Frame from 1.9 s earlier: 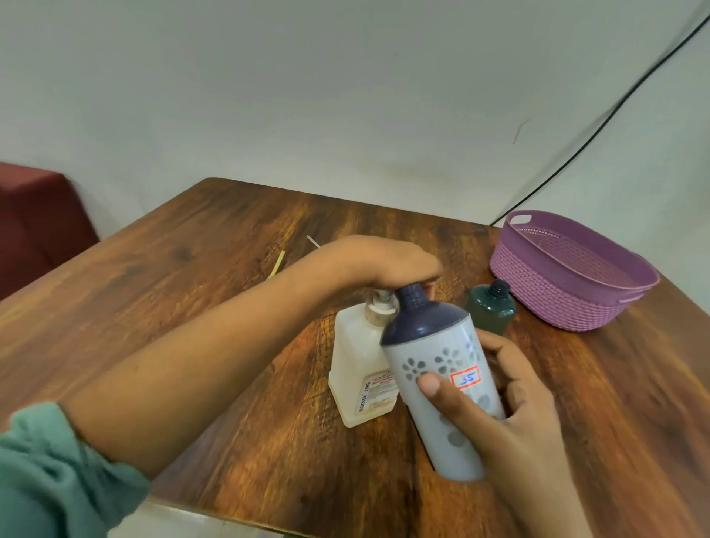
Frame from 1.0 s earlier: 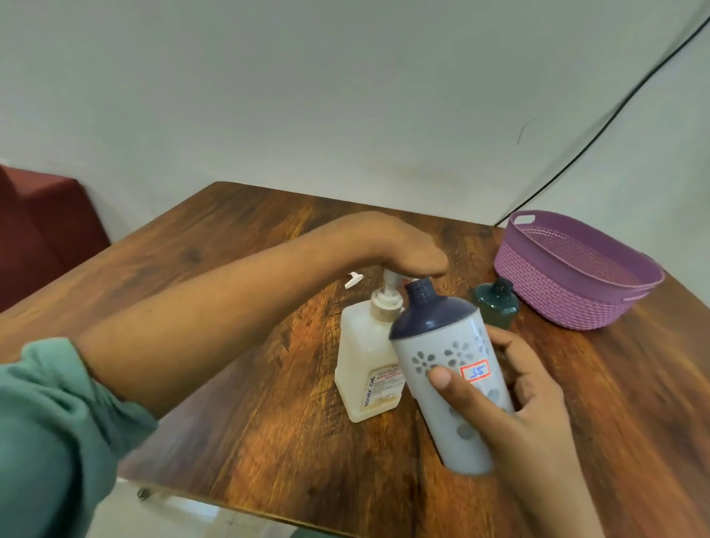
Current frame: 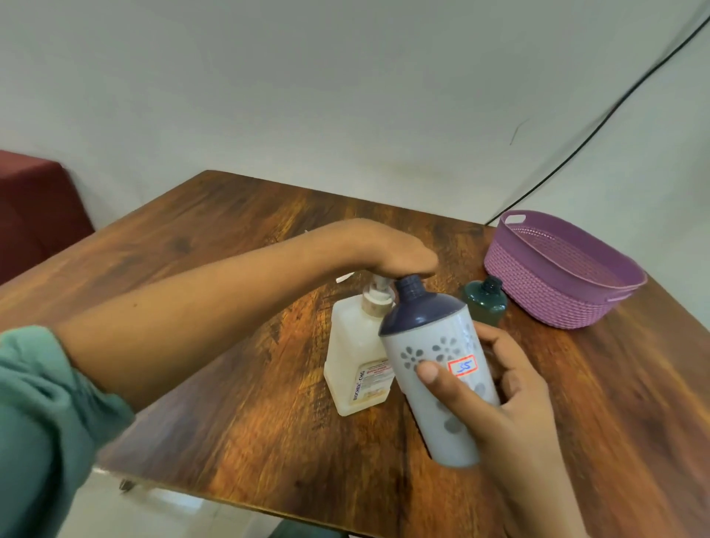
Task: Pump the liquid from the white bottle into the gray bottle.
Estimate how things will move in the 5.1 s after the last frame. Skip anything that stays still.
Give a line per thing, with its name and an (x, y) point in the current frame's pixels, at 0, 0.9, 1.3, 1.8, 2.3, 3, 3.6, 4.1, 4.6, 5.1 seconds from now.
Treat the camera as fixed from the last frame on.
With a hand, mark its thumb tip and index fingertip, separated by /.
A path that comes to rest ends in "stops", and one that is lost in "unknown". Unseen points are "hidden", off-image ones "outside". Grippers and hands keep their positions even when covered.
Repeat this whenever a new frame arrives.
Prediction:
left hand: (415, 282)/(408, 287) (437, 272)/(419, 283) (424, 278)/(410, 286) (415, 278)/(405, 289) (426, 263)/(411, 278) (427, 268)/(411, 287) (440, 264)/(427, 295) (443, 263)/(423, 299) (458, 252)/(426, 290) (459, 243)/(425, 282)
right hand: (427, 385)/(441, 324) (430, 389)/(440, 325) (428, 392)/(437, 324) (428, 387)/(436, 323) (430, 393)/(436, 324) (420, 399)/(436, 322) (430, 390)/(438, 324) (425, 387)/(433, 322) (428, 393)/(435, 325) (433, 386)/(436, 321)

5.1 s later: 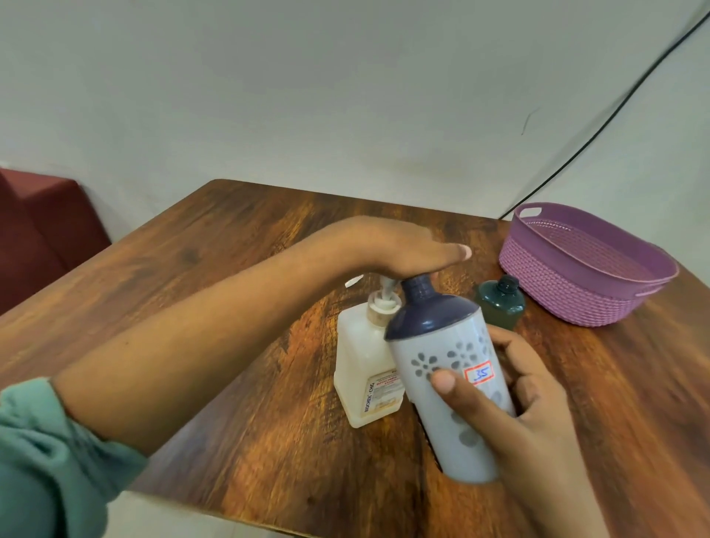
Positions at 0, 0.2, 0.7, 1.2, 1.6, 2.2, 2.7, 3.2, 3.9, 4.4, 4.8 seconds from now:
left hand: (469, 243)/(435, 285) (459, 265)/(438, 309) (464, 252)/(435, 296) (472, 249)/(436, 287) (465, 249)/(434, 291) (452, 266)/(435, 307) (464, 259)/(434, 295) (466, 249)/(435, 280) (469, 249)/(435, 288) (453, 262)/(432, 294) (446, 264)/(430, 295)
right hand: (442, 408)/(446, 331) (437, 407)/(444, 334) (437, 410)/(447, 333) (443, 406)/(447, 330) (443, 401)/(446, 328) (436, 411)/(440, 340) (440, 408)/(442, 338) (438, 408)/(440, 335) (438, 420)/(437, 334) (426, 419)/(432, 335) (442, 412)/(437, 335)

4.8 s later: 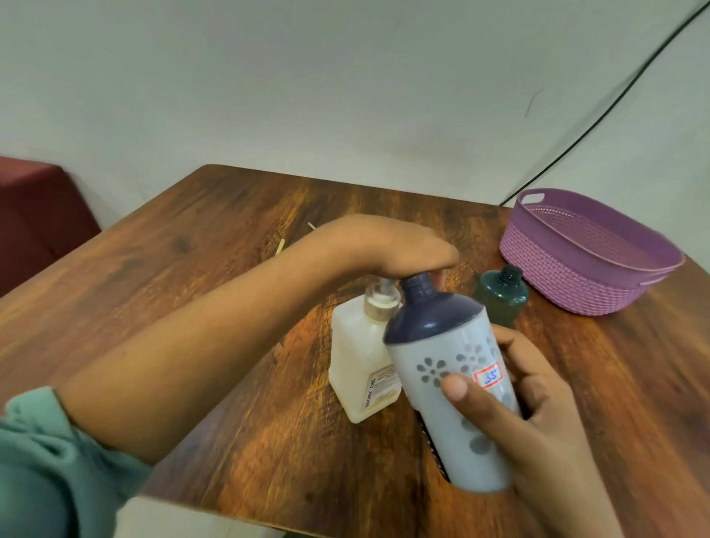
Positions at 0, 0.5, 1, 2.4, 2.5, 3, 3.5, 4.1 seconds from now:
right hand: (452, 418)/(444, 332) (440, 425)/(441, 338) (446, 431)/(441, 339) (445, 424)/(438, 336) (449, 428)/(438, 337) (454, 421)/(443, 332) (453, 426)/(439, 331) (459, 434)/(441, 337)

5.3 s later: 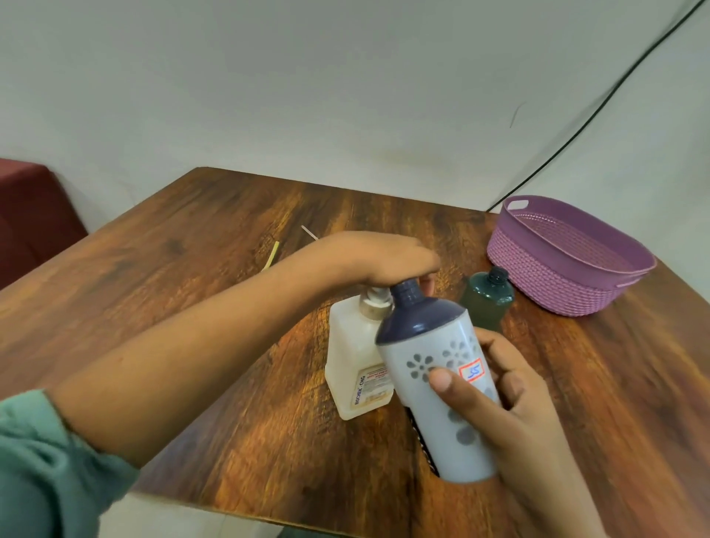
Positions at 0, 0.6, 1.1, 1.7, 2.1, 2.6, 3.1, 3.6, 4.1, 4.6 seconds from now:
left hand: (440, 263)/(426, 298) (451, 259)/(427, 292) (441, 263)/(420, 294) (447, 266)/(424, 290) (467, 251)/(425, 282) (450, 245)/(432, 276) (462, 246)/(439, 274) (462, 253)/(436, 285) (457, 250)/(431, 287) (463, 255)/(431, 290)
right hand: (431, 406)/(432, 337) (434, 399)/(435, 332) (434, 402)/(431, 335) (436, 405)/(436, 339) (440, 389)/(436, 330) (443, 392)/(438, 326) (445, 391)/(441, 324) (445, 392)/(441, 330) (446, 402)/(441, 337) (445, 405)/(439, 338)

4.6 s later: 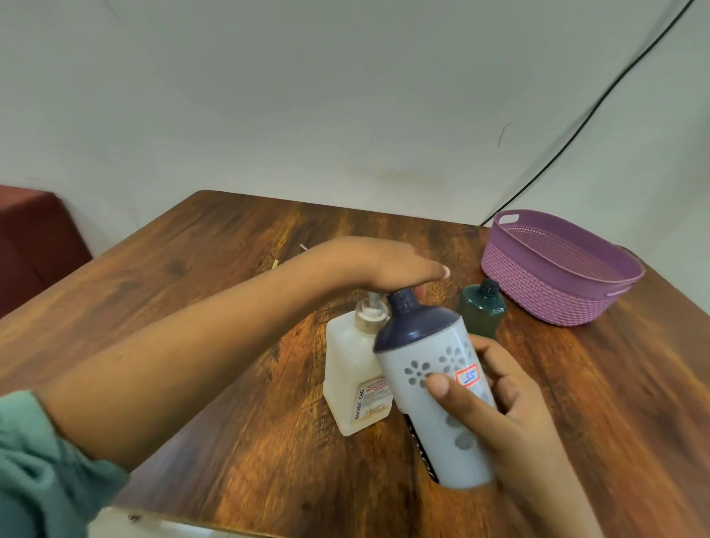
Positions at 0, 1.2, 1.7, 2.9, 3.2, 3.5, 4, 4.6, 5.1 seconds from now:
left hand: (451, 268)/(423, 302) (430, 281)/(417, 308) (428, 282)/(416, 310) (447, 260)/(419, 275) (420, 278)/(418, 303) (453, 262)/(427, 288) (441, 261)/(424, 288) (425, 275)/(422, 297) (424, 280)/(418, 304)

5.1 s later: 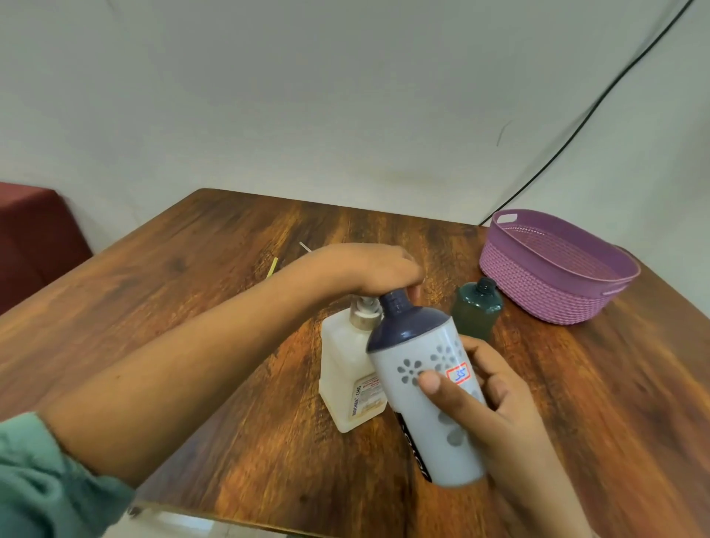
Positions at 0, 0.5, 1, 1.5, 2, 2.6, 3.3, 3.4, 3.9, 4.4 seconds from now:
left hand: (421, 275)/(415, 300) (417, 282)/(414, 301) (423, 268)/(412, 293) (418, 280)/(412, 300) (422, 265)/(413, 291) (431, 264)/(415, 281) (416, 281)/(426, 295) (427, 266)/(429, 278) (429, 244)/(427, 254) (409, 248)/(424, 257)

